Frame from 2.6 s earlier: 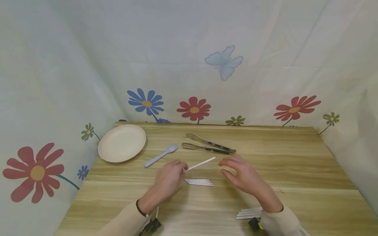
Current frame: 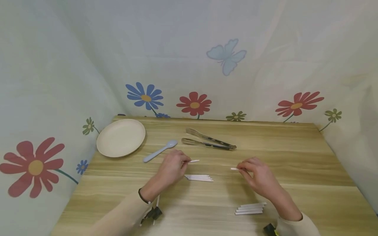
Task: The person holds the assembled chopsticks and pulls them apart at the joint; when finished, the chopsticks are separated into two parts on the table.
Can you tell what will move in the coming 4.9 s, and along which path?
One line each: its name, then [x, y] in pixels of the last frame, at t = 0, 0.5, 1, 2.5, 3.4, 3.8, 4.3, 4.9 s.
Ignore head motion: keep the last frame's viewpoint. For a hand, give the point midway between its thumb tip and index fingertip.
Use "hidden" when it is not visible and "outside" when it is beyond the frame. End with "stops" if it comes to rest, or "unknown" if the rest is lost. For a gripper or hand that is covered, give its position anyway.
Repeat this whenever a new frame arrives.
white chopstick half (tip section): [191, 161] [193, 163] [195, 165] [198, 171] stops
white chopstick half (handle section): [239, 169] [240, 174] [243, 181] [244, 192] [244, 195] [244, 196] [244, 198] [244, 201]
left hand: [186, 161] [187, 163] [189, 165] [193, 169] [193, 172] [193, 172] [192, 172] [189, 175]
right hand: [233, 168] [235, 174] [237, 179] [238, 190] [239, 194] [238, 194] [239, 196] [240, 198]

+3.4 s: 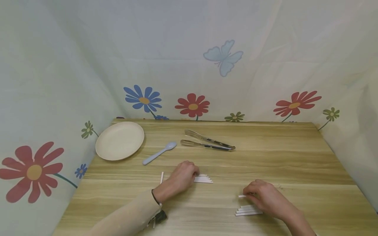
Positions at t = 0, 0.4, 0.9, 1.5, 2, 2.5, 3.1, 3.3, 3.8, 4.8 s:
white chopstick half (handle section): [244, 196] [244, 197] [244, 199] [244, 202] stops
left hand: [193, 173] [192, 173] [191, 174] [188, 177] [178, 180] [172, 185] [166, 190] [163, 191] [159, 193] [158, 197]

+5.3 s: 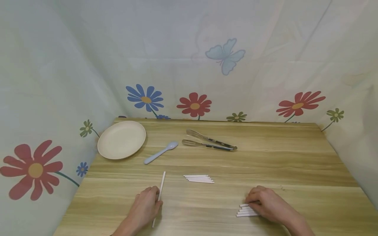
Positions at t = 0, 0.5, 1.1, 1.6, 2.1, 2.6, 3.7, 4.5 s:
white chopstick half (tip section): [155, 215] [156, 209] [160, 197] [165, 188] [172, 182] [178, 179] [198, 174] hidden
white chopstick half (handle section): [162, 184] [163, 182] [167, 179] [172, 173] [181, 169] [191, 169] [210, 173] hidden
left hand: [159, 196] [158, 195] [160, 189] [164, 183] [170, 179] [177, 177] [195, 172] unknown
right hand: [241, 201] [242, 201] [240, 198] [234, 188] [229, 182] [221, 175] [207, 172] unknown

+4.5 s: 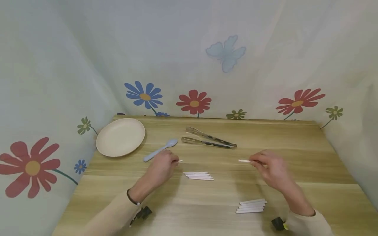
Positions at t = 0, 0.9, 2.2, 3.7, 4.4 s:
white chopstick half (handle section): hidden [243, 173] [247, 180] [246, 189] [246, 190]

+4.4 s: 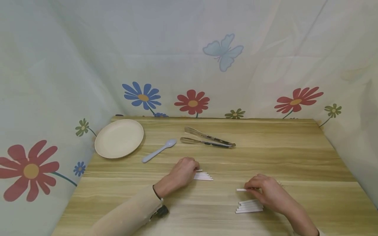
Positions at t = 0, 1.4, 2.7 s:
white chopstick half (handle section): [245, 190] [245, 194] [246, 199]

